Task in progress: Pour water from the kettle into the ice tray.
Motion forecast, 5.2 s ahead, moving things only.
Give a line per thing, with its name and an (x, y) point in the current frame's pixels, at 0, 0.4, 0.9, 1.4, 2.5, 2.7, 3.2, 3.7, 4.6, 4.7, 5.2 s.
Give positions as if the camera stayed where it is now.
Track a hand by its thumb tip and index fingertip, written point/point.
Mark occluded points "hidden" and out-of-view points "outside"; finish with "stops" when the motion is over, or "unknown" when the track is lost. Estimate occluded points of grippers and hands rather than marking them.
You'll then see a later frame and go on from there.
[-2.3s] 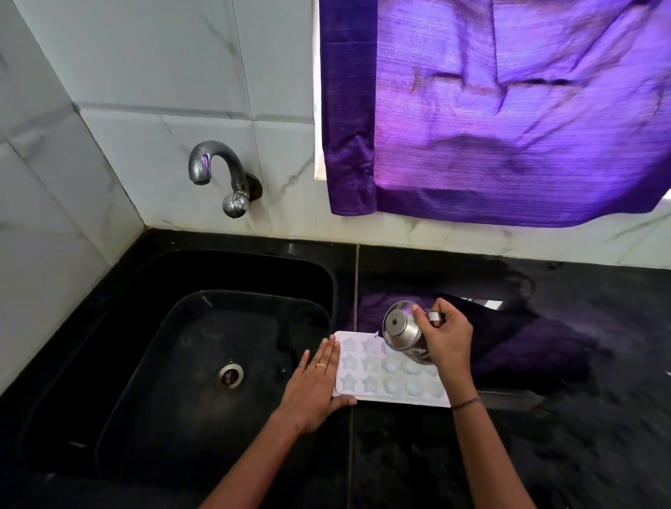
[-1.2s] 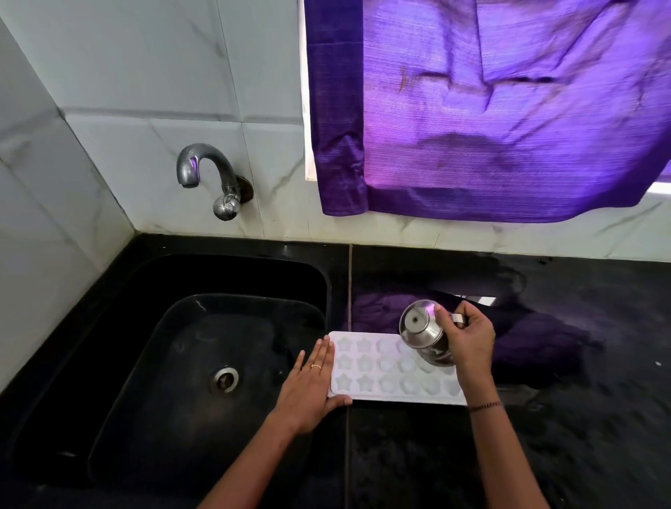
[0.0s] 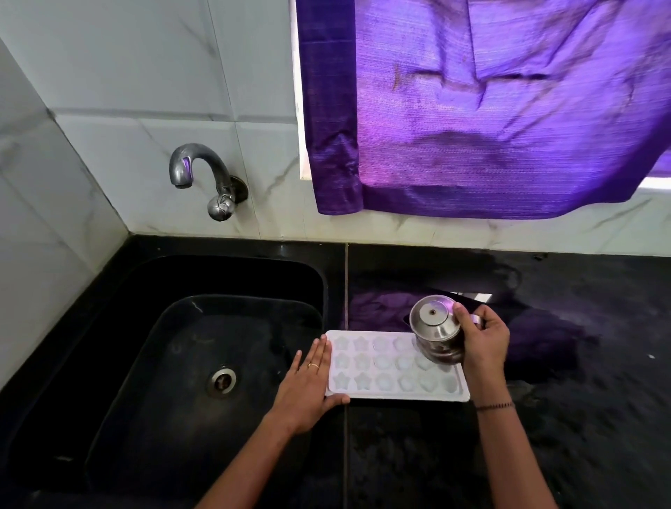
small steel kettle: (437, 326) (445, 332) (440, 332) (452, 330) (461, 335) (464, 335) (475, 335) (478, 338) (486, 340) (486, 342) (489, 354)
right hand: (454, 306)/(476, 328) (457, 308)/(474, 332) (448, 311)/(470, 332) (465, 308)/(488, 331) (469, 314)/(492, 338) (475, 314)/(495, 339) (490, 316)/(507, 341) (489, 318)/(505, 342) (506, 324)/(527, 348) (505, 324)/(525, 348) (500, 334)/(527, 359)

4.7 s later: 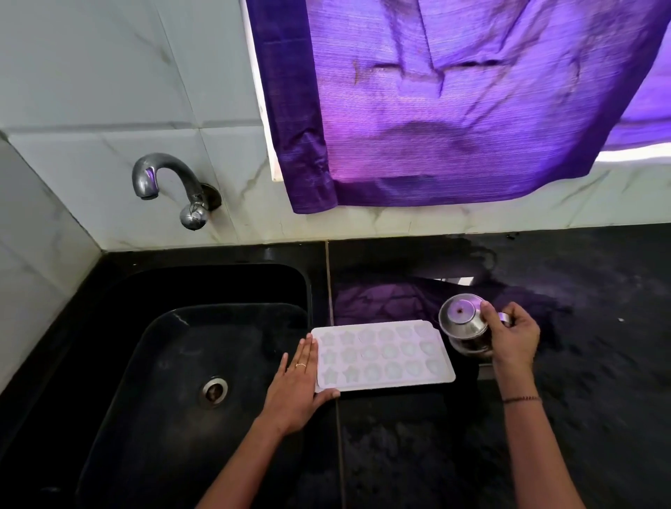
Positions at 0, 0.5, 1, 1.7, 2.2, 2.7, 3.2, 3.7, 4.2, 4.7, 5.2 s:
small steel kettle: (465, 322) (469, 333) (468, 338) (458, 334) (450, 334) (450, 333) (440, 327) (427, 329) (427, 330) (429, 323) (410, 327)
right hand: (482, 303)/(502, 324) (478, 313)/(504, 334) (474, 318)/(498, 339) (469, 311)/(494, 334) (456, 315)/(482, 332) (457, 314)/(483, 334) (451, 306)/(474, 328) (432, 311)/(458, 328) (431, 311)/(457, 327) (440, 301)/(465, 323) (417, 307)/(442, 324)

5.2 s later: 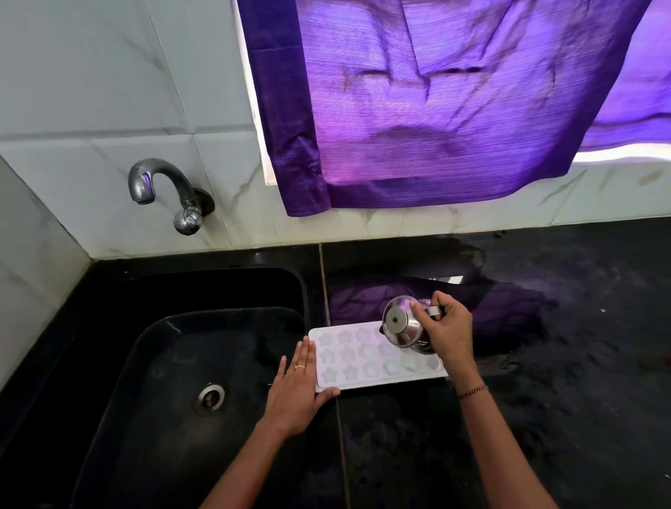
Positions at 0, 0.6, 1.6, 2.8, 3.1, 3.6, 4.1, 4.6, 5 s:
small steel kettle: (407, 323) (403, 327) (387, 322) (376, 317) (365, 320) (358, 323) (360, 319) (361, 335) (357, 341)
right hand: (412, 303)/(437, 319) (402, 309)/(424, 322) (392, 304)/(414, 318) (383, 298)/(408, 313) (369, 304)/(393, 316) (355, 306)/(378, 320) (367, 301)/(391, 316) (364, 318)/(390, 330) (357, 325)/(380, 337)

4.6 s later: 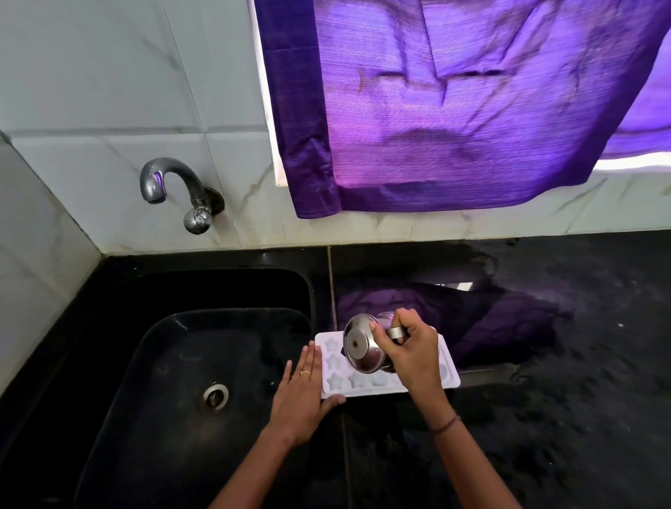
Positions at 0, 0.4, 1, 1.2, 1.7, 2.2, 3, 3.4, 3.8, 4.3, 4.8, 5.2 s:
small steel kettle: (369, 343) (365, 349) (369, 344) (378, 339) (387, 347) (390, 348) (404, 345) (411, 348) (416, 346) (425, 344) (433, 347) (435, 346)
right hand: (372, 325)/(400, 340) (365, 333)/(389, 346) (375, 325)/(402, 339) (384, 320)/(412, 338) (387, 332)/(415, 345) (388, 333)/(414, 344) (404, 330)/(432, 344) (409, 331)/(437, 347) (413, 331)/(442, 347) (429, 329)/(458, 344) (430, 333)/(458, 345) (432, 335)/(459, 346)

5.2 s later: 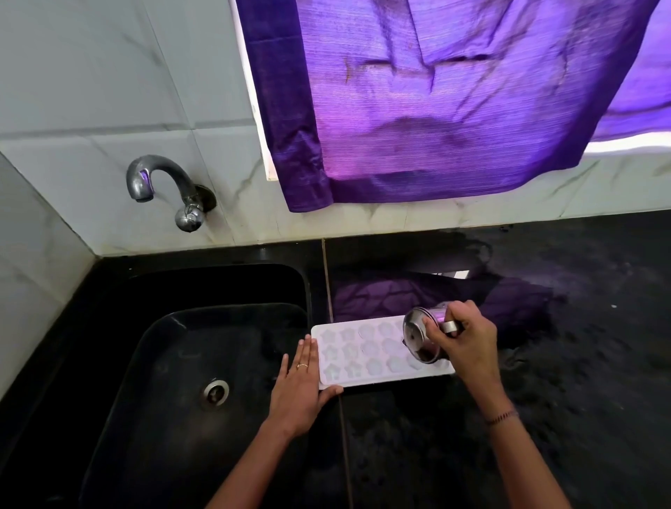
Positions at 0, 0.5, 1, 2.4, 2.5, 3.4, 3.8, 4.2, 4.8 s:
small steel kettle: (429, 334) (438, 330) (447, 332) (481, 334) (481, 336) (424, 313) (368, 287) (352, 270) (352, 274)
left hand: (345, 384)/(311, 335) (346, 388)/(310, 335) (343, 386)/(311, 335) (345, 385)/(311, 335) (343, 385)/(311, 335) (370, 341)/(340, 307) (354, 285)/(360, 282) (341, 268)/(342, 268) (342, 274)/(333, 267)
right hand: (425, 323)/(452, 333) (446, 315)/(475, 329) (452, 321)/(475, 334) (480, 326)/(506, 336) (477, 326)/(503, 336) (438, 295)/(457, 315) (383, 271)/(390, 280) (363, 259)/(359, 253) (367, 265)/(368, 261)

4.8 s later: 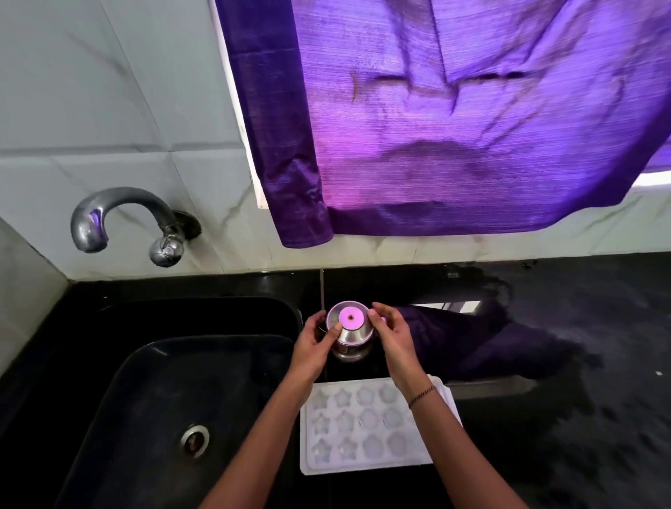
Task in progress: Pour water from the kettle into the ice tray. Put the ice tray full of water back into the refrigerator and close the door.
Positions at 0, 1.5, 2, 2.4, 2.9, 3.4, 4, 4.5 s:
small steel kettle: (351, 330) (352, 344) (352, 344) (352, 344) hidden hidden hidden hidden
white ice tray: (380, 424) (322, 477) outside outside hidden hidden hidden hidden
left hand: (340, 324)/(330, 312) outside/(230, 506) outside outside unknown
right hand: (369, 313)/(370, 306) (402, 445)/(391, 434) outside outside outside unknown

